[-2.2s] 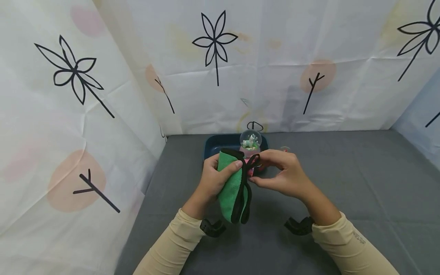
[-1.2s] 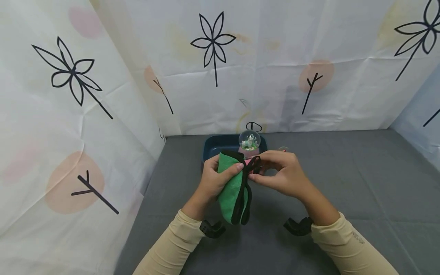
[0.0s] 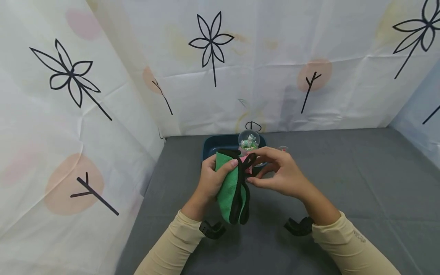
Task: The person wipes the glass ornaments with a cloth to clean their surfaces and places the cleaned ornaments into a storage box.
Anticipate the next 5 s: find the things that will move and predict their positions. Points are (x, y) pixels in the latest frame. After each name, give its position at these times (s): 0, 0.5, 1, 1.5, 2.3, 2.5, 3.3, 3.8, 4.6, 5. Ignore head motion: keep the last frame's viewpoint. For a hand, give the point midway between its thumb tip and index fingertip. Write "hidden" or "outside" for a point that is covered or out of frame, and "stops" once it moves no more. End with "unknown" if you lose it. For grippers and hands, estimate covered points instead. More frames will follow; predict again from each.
small snow globe with pink base: (247, 165) (252, 162) (261, 161) (256, 164) (252, 166) stops
right hand: (248, 169) (253, 162) (257, 156) (253, 168) (249, 170) (249, 169) (249, 165) (250, 168) stops

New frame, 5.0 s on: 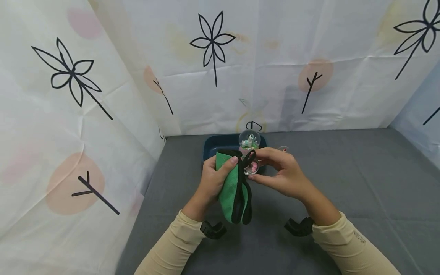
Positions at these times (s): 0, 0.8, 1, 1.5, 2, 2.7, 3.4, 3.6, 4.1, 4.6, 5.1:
green cloth with black trim: (234, 186) (234, 187) (235, 187) (234, 187) (235, 187) (228, 182) (225, 180) stops
small snow globe with pink base: (251, 167) (254, 167) (253, 168) (253, 167) (253, 168) (258, 154) (255, 155) (251, 156) (245, 158) stops
left hand: (236, 161) (237, 162) (238, 163) (237, 162) (239, 163) (228, 160) (225, 157) stops
right hand: (250, 170) (251, 171) (250, 171) (251, 169) (250, 169) (262, 153) (246, 155) (243, 156) (242, 162) (243, 163) (244, 156)

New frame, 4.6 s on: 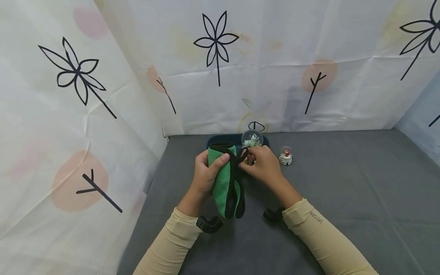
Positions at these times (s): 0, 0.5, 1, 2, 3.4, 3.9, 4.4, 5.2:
small Santa snow globe with white base: (286, 156) (286, 156) (286, 156) (286, 156) (285, 156) (285, 156) (290, 141) (260, 158)
left hand: (227, 157) (227, 157) (228, 158) (230, 159) (233, 161) stops
right hand: (245, 163) (247, 156) (267, 143) (287, 146) (286, 159) (286, 159) (289, 143) (262, 158)

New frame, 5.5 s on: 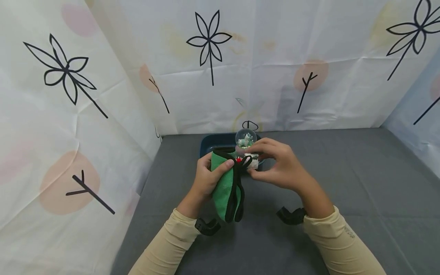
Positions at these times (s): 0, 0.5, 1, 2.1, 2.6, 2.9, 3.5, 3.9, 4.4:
right hand: (248, 163) (242, 164) (245, 164) (239, 165) (240, 162) (239, 164) (242, 160) stops

